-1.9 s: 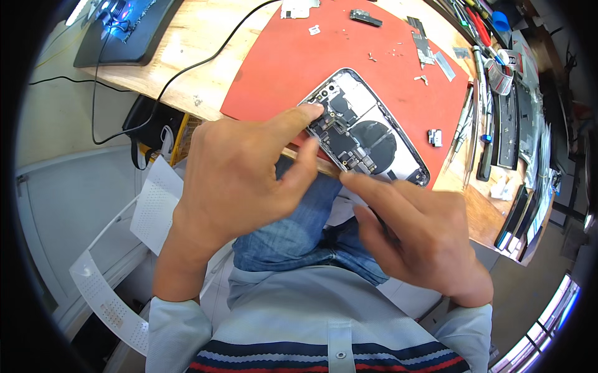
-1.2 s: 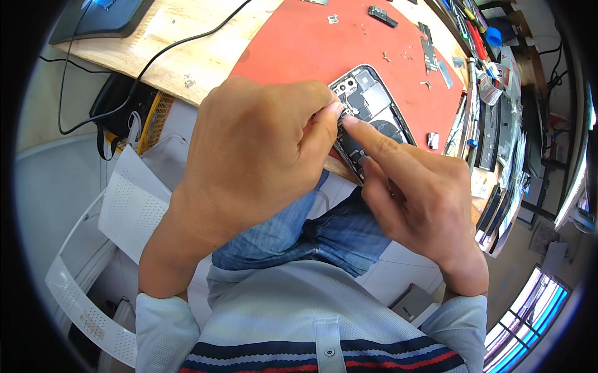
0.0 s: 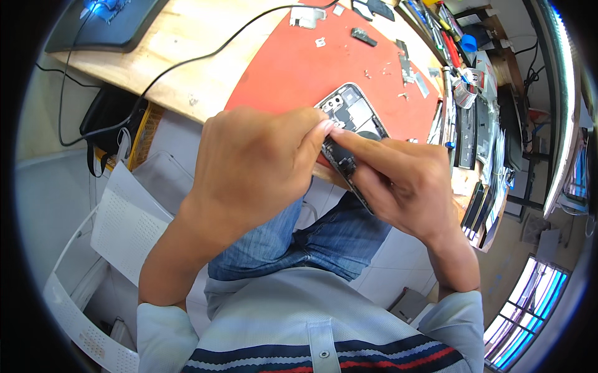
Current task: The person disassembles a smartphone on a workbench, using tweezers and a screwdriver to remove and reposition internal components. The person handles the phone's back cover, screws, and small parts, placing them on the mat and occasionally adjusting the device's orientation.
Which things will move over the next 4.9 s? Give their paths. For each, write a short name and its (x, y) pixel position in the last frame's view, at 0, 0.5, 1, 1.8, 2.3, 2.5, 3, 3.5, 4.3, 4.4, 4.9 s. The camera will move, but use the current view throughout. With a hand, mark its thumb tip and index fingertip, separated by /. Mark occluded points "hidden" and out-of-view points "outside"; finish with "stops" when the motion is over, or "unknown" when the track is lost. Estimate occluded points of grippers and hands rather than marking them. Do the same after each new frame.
opened smartphone chassis: (360, 138) (354, 137) (352, 135) (351, 135) (354, 136) (354, 137) (351, 134) (351, 137) (350, 135) (351, 136) (352, 148)
left hand: (320, 123)/(316, 117) (302, 128)/(311, 117) (278, 150)/(321, 118) (272, 153)/(321, 120) (286, 148)/(317, 121) (288, 152)/(318, 121) (278, 150)/(325, 121) (280, 153)/(327, 122) (287, 157)/(323, 119) (285, 161)/(322, 123) (278, 177)/(309, 127)
right hand: (355, 164)/(338, 133) (357, 180)/(341, 138) (359, 178)/(337, 140) (356, 178)/(331, 142) (347, 181)/(334, 137) (344, 179)/(339, 135) (350, 168)/(341, 135) (368, 165)/(341, 134) (342, 168)/(345, 150) (344, 168)/(344, 143) (388, 199)/(390, 184)

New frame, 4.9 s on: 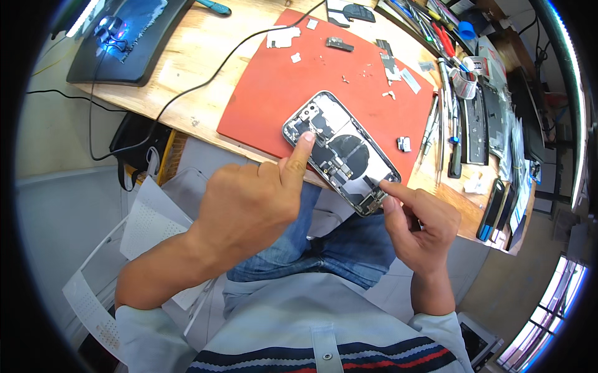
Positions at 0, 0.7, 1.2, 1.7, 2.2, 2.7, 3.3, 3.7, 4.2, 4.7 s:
opened smartphone chassis: (342, 152) (342, 153) (341, 154) (338, 154) (340, 159) (338, 156) (327, 164) (324, 163) (328, 164) (330, 165)
metal tweezers: (441, 142) (441, 142) (441, 142) (441, 142) (441, 142) (441, 142) (441, 142) (441, 142) (468, 111) (406, 87)
left hand: (276, 182)/(300, 136) (272, 167)/(291, 125) (271, 130)/(271, 120) (293, 112)/(282, 119) (288, 111)/(279, 116) (297, 112)/(290, 119) (277, 162)/(272, 133) (286, 167)/(283, 134) (293, 156)/(297, 127) (295, 158)/(301, 126)
right hand: (385, 200)/(384, 185) (395, 187)/(402, 159) (392, 185)/(397, 158) (377, 223)/(401, 171) (364, 231)/(400, 163) (346, 227)/(387, 164) (466, 156)/(470, 161) (438, 154)/(444, 154) (454, 121)/(452, 102) (373, 94)/(378, 84)

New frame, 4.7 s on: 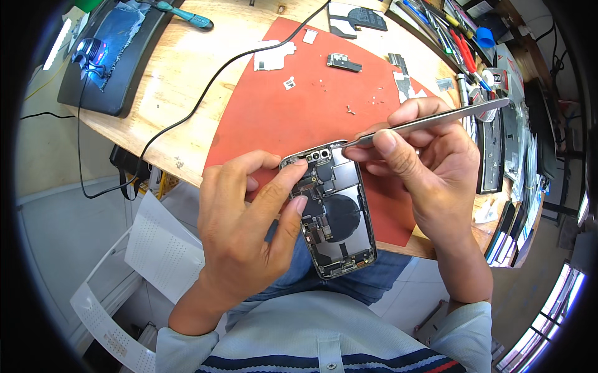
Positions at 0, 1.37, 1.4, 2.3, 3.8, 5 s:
metal tweezers: (425, 121) (409, 131) (408, 131) (404, 129) (413, 136) (417, 140)
left hand: (293, 199)/(299, 166) (294, 203)/(301, 167) (294, 205)/(301, 168) (293, 201)/(300, 167) (306, 204)/(309, 171) (310, 210)/(313, 170)
right hand: (385, 131)/(392, 115) (364, 144)/(374, 123) (365, 145)/(373, 124) (360, 141)/(371, 126) (379, 148)/(389, 129) (378, 153)/(387, 137)

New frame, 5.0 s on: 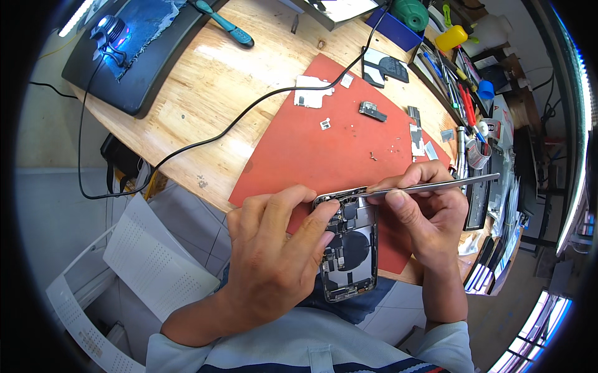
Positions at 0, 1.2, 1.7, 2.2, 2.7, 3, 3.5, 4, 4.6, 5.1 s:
metal tweezers: (425, 187) (425, 207) (436, 199) (437, 201) (435, 202) (436, 208) (435, 208) (434, 207) (433, 206) (436, 188)
right hand: (391, 195)/(398, 181) (374, 217)/(389, 201) (390, 206)/(404, 191) (397, 210)/(406, 196) (394, 211)/(401, 197) (393, 212)/(399, 202) (393, 215)/(402, 204) (390, 214)/(399, 202) (385, 215)/(399, 202) (403, 200)/(416, 182)

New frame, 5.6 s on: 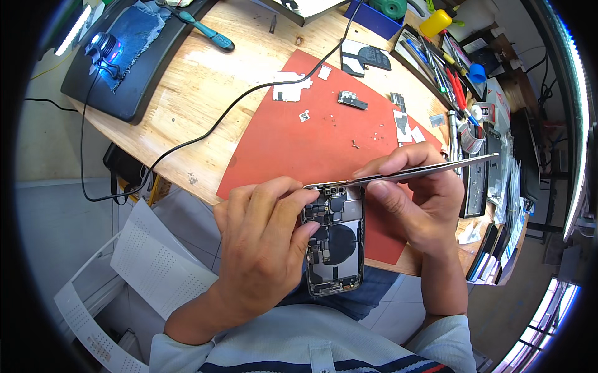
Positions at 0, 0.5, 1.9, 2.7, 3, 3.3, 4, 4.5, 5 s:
opened smartphone chassis: (335, 240) (335, 239) (334, 237) (334, 237) (334, 237) (334, 237) (334, 237) (415, 280) (415, 280)
metal tweezers: (409, 173) (403, 179) (419, 171) (416, 177) (431, 167) (427, 154) (440, 170) (511, 266) (505, 247)
tiny thin dark strip: hidden hidden hidden hidden hidden (339, 170) (319, 162) hidden hidden
white and blue printed papers: hidden hidden hidden hidden hidden hidden hidden (523, 243) (505, 224)
left hand: (306, 227)/(310, 194) (308, 227)/(310, 197) (308, 191)/(309, 186) (312, 194)/(313, 185) (300, 211)/(313, 198) (298, 215)/(312, 202) (269, 222)/(302, 198) (261, 245)/(246, 224) (377, 323)/(385, 318)
right hand: (369, 188)/(377, 166) (364, 193)/(371, 173) (387, 187)/(400, 158) (383, 192)/(395, 166) (399, 181)/(406, 157) (390, 166)/(395, 145) (401, 179)/(406, 159) (506, 266)/(496, 270) (499, 245)/(502, 252)

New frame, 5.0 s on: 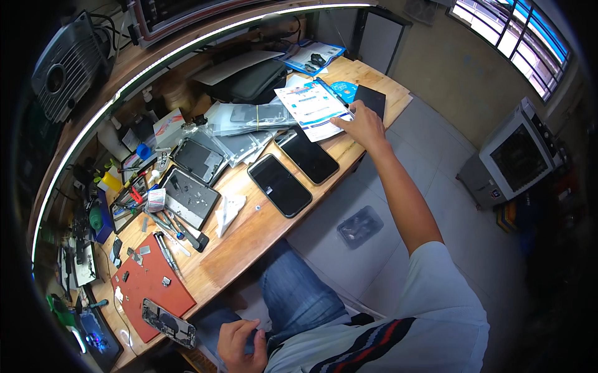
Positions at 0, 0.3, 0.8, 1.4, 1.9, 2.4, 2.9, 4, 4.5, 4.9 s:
metal tweezers: (344, 108) (339, 95) (330, 71) (326, 93) (364, 116) (365, 114) (383, 98) (323, 94) hidden hidden
white and blue printed papers: (313, 108) (309, 113) (298, 97) (284, 68) (307, 87) (314, 103) (302, 91) (302, 60) (314, 64) (316, 64)
small blue and black stick: (329, 90) (330, 92) (332, 87) (336, 78) (348, 76) (348, 76) (348, 76) (348, 76) hidden hidden
light-edged phone with glossy screen: hidden hidden (335, 96) (335, 96) (335, 96) (335, 96) (335, 96) (315, 97) (312, 86) (307, 83)
left hand: (260, 331)/(256, 325) (291, 305)/(293, 291) (295, 126)/(290, 115) (275, 91)/(272, 88) (299, 113)/(298, 105) (327, 157)/(312, 115) (311, 111)/(309, 106) (287, 79)/(286, 69) (296, 84)/(297, 72) (301, 86)/(302, 73)
right hand: (332, 121)/(354, 109) (331, 113)/(341, 103) (325, 81)/(323, 80) (330, 100)/(327, 93) (355, 116)/(348, 114) (351, 119)/(347, 118) (369, 103)/(366, 104) (330, 122)/(323, 90) (301, 112)/(317, 94) (295, 109)/(311, 91)

